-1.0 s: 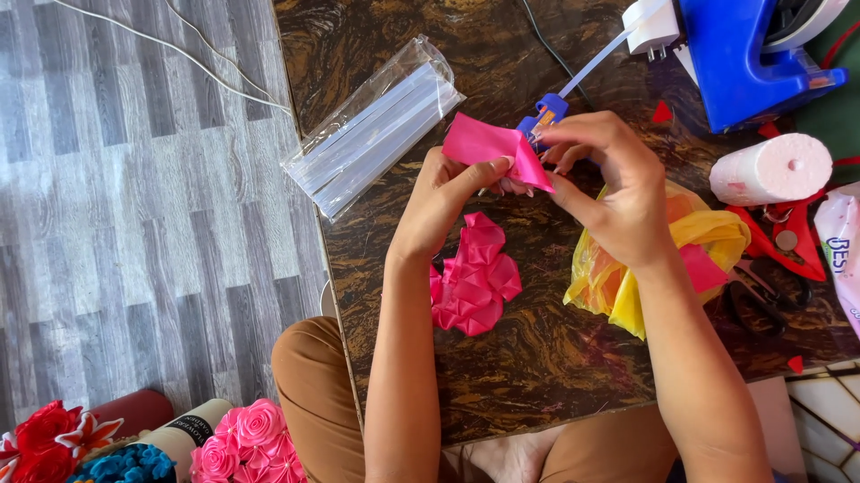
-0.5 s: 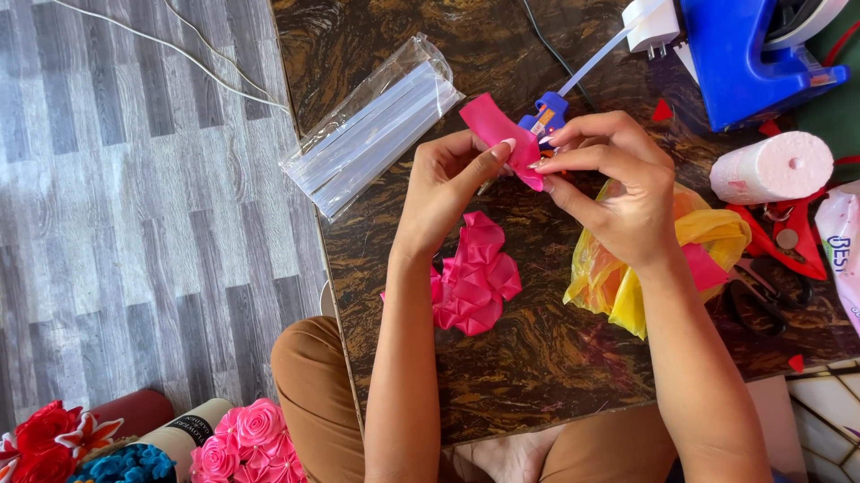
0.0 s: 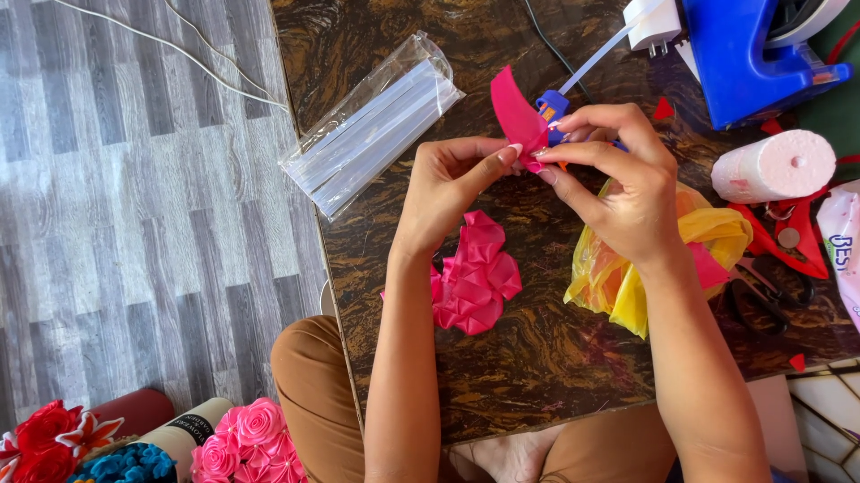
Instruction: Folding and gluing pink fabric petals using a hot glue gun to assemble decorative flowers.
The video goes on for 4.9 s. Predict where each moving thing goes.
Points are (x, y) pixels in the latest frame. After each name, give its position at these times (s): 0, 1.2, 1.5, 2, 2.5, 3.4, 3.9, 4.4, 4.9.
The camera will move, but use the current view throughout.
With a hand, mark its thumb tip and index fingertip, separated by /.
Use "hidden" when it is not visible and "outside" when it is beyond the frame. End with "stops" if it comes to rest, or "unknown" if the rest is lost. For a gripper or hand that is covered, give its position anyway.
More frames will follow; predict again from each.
pink fabric petal piece: (520, 121) (533, 120) (530, 117) (536, 123) (545, 135) (503, 124) (473, 118) (475, 130) (494, 152)
blue hot glue gun: (550, 118) (550, 118) (550, 118) (550, 118) (550, 118) (550, 118) (541, 133) (633, 83) (635, 76)
left hand: (513, 152)/(524, 152) (518, 155)/(530, 160) (527, 159)/(530, 154) (529, 163)/(527, 154) (538, 173)/(537, 168) (497, 130)/(495, 143) (460, 107)/(469, 113) (455, 116)/(463, 114) (481, 124)/(488, 134)
right hand: (543, 160)/(542, 152) (541, 152)/(551, 151) (536, 156)/(546, 153) (567, 133)/(561, 137) (565, 141)/(570, 139) (554, 146)/(562, 140) (553, 171)/(576, 127) (608, 118)/(656, 103) (607, 109)/(649, 83)

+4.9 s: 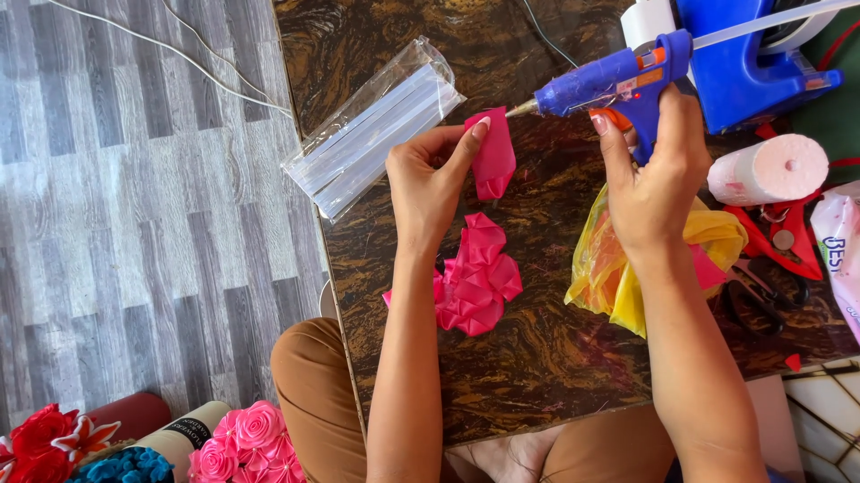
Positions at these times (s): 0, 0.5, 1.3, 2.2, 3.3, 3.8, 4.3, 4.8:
pink fabric petal piece: (493, 153) (494, 155) (511, 163) (530, 174) (516, 186) (506, 190) (501, 195) (496, 197)
blue hot glue gun: (632, 79) (627, 79) (610, 90) (551, 122) stops
left hand: (481, 125)/(487, 136) (482, 127)/(489, 139) (502, 138)/(506, 141) (528, 139)/(531, 149) (503, 140)/(517, 160) (502, 140)/(518, 157) (499, 144)/(513, 159) (501, 145)/(501, 182)
right hand: (604, 111)/(644, 86) (600, 112)/(642, 84) (588, 119)/(631, 87) (537, 156)/(553, 137) (536, 164)/(518, 160) (520, 173)/(506, 170) (515, 181)/(500, 176) (512, 189)/(505, 185)

